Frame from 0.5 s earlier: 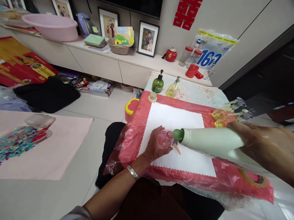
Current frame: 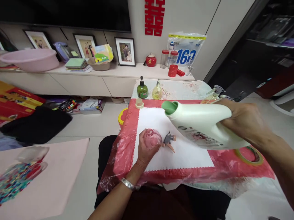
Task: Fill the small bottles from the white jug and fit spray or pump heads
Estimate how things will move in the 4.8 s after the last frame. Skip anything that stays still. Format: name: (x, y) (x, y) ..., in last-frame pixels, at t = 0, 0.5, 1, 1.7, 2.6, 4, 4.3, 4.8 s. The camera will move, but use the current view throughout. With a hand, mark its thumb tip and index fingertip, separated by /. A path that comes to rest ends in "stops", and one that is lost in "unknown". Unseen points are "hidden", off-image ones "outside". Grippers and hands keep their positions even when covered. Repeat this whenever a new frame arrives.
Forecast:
white detergent jug with green spout: (203, 125) (192, 106) (185, 109) stops
grey and pink spray head: (169, 140) (169, 140) (169, 140) (174, 136) (160, 127) (159, 131) (158, 131) (157, 132)
left hand: (159, 143)/(145, 130) (158, 142)/(147, 130) (158, 142)/(147, 130) (159, 143)/(148, 129) (160, 142)/(149, 130) (160, 143)/(149, 130) (153, 141)/(147, 129) (151, 133)/(152, 130)
right hand: (219, 117)/(213, 111) (204, 106)/(203, 104) (197, 117)/(200, 108) (178, 135)/(177, 136) (159, 128)/(155, 124) (155, 134)/(152, 127) stops

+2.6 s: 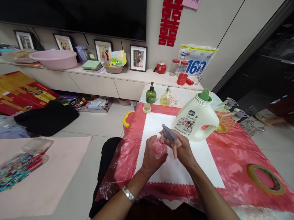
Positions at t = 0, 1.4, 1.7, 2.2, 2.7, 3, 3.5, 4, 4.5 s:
grey and pink spray head: (170, 136) (168, 139) (166, 139) (165, 141) (163, 141) (162, 141) (160, 140) stops
left hand: (166, 152)/(155, 137) (166, 152)/(156, 137) (159, 150)/(154, 136) (159, 141)/(159, 137) (159, 143)/(159, 138) (158, 145)/(157, 139) (154, 147)/(157, 139) (153, 144)/(156, 139) (160, 142)/(158, 139)
right hand: (170, 137)/(164, 132) (163, 142)/(160, 135) (163, 143)/(160, 135) (163, 143)/(160, 133) (165, 143)/(161, 135) (163, 145)/(161, 138) (164, 142)/(158, 139) (164, 142)/(157, 139) (162, 144)/(160, 140)

